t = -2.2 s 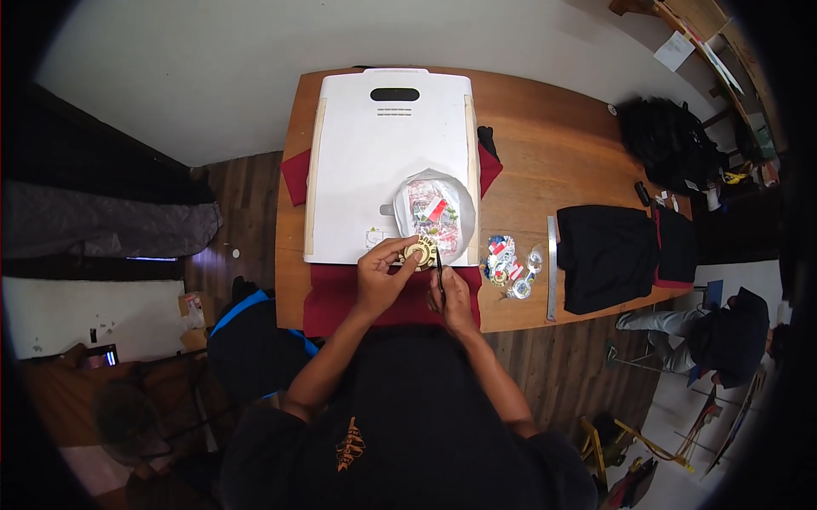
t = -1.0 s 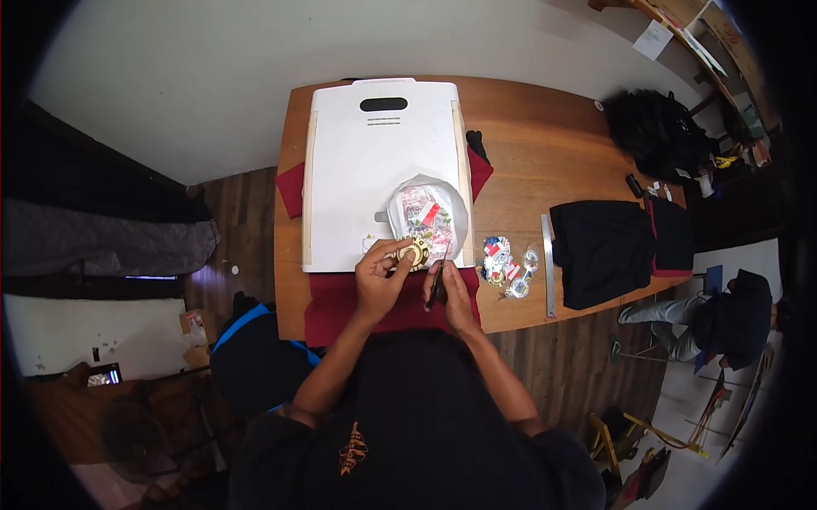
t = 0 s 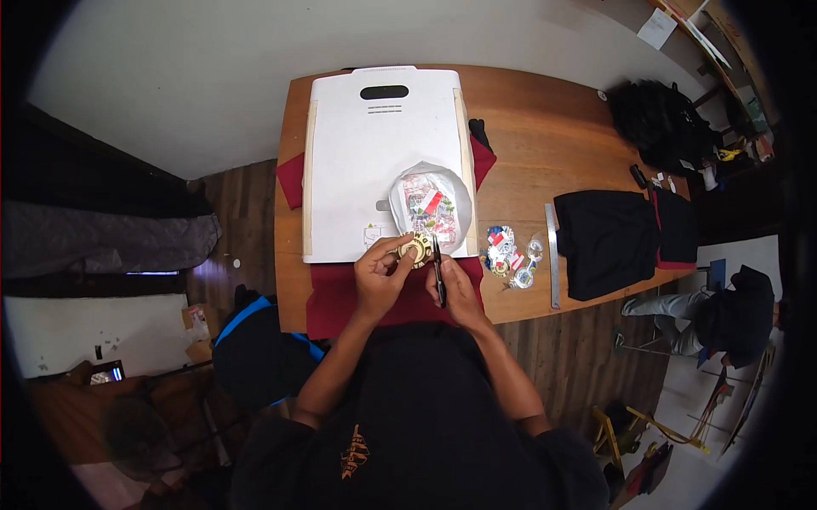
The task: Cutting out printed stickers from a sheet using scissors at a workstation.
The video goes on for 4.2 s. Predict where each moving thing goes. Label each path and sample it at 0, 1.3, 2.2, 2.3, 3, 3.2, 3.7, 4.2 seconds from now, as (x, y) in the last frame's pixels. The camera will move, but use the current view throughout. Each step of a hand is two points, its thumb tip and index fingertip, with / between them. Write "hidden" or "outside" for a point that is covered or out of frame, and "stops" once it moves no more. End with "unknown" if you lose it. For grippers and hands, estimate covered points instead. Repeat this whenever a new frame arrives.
right hand: (443, 257)/(422, 261) (441, 266)/(425, 282) stops

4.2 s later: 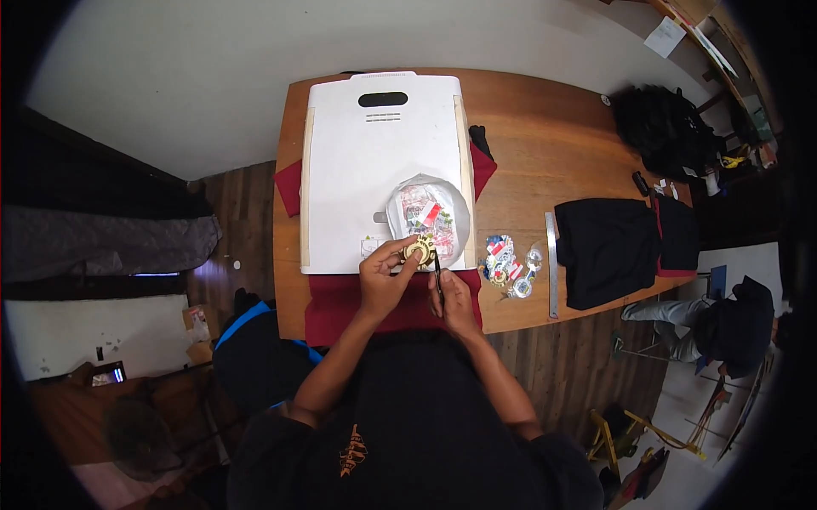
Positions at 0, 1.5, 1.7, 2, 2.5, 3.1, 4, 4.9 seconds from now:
small black scissors: (438, 269) (439, 269) (441, 268) (439, 269) (440, 269) (440, 269) (450, 252) (463, 252)
right hand: (441, 269)/(426, 286) (442, 269)/(427, 284) (444, 269)/(427, 283) (442, 269)/(427, 284) (443, 268)/(427, 283) (443, 269)/(428, 284) (435, 257)/(429, 261) (437, 252)/(438, 252)

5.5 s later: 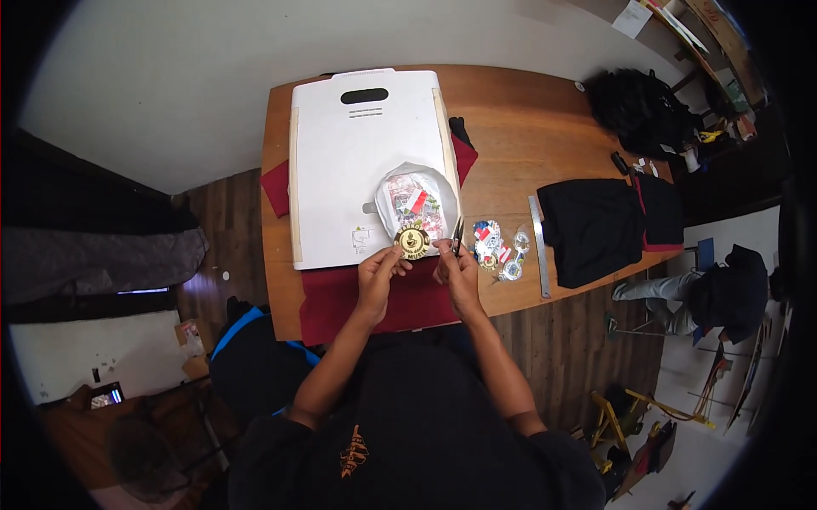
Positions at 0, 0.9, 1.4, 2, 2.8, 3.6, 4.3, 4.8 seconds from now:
round gold and black sticker: (411, 242) (448, 244) (460, 247) (499, 249) stops
small black scissors: (457, 238) (476, 235) (479, 239) (515, 254) (517, 289) (515, 304) (509, 299) (499, 286)
left hand: (390, 248)/(401, 247) (412, 248)/(413, 241) (416, 253)/(416, 246) (357, 271)/(357, 264) (388, 288)/(374, 266) (445, 323)/(457, 306) (445, 343)/(462, 334) (465, 304)/(473, 292)
right hand: (437, 245)/(433, 248) (453, 240)/(447, 245) (448, 246)/(448, 246) (492, 251)/(492, 251) (504, 286)/(499, 289) (500, 302)/(497, 302) (495, 294)/(491, 293) (485, 283)/(483, 281)

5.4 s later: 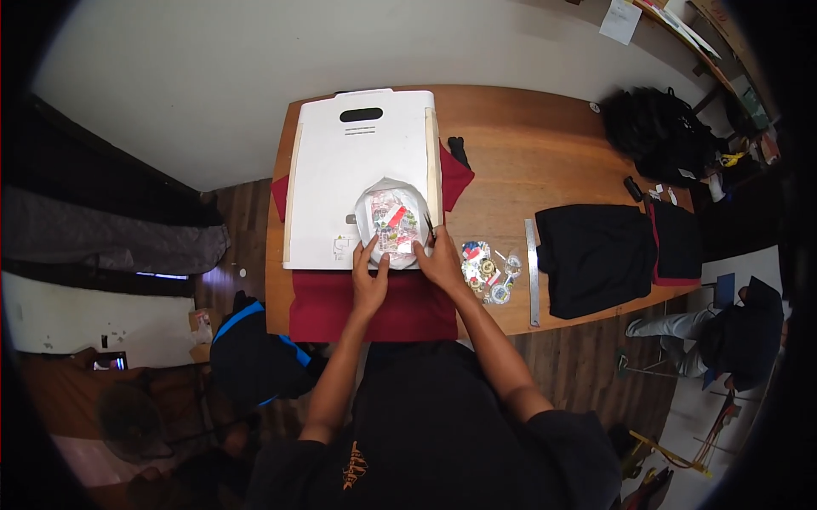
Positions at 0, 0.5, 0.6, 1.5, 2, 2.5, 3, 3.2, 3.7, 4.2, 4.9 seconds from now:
small black scissors: (431, 237) (524, 224) (528, 222) (474, 260) (469, 266) stops
white plastic bag of stickers: (393, 223) (491, 195) (499, 195) stops
left hand: (380, 254)/(371, 237) (429, 260)/(424, 233) (422, 269)/(418, 247) (384, 302)/(383, 290) (388, 313)/(388, 303) (384, 305)/(384, 294) (390, 311)/(389, 301) (386, 311)/(386, 299) (388, 353)/(400, 337) (385, 361)/(389, 350) (409, 360)/(425, 350)
right hand: (412, 241)/(426, 236) (506, 229)/(513, 228) (511, 226)/(517, 226) (469, 270)/(476, 259) (488, 276)/(503, 262) (505, 285)/(519, 273) (480, 297)/(487, 279) (483, 296)/(492, 278) (426, 334)/(411, 319) (414, 310)/(406, 289) (426, 313)/(425, 309)

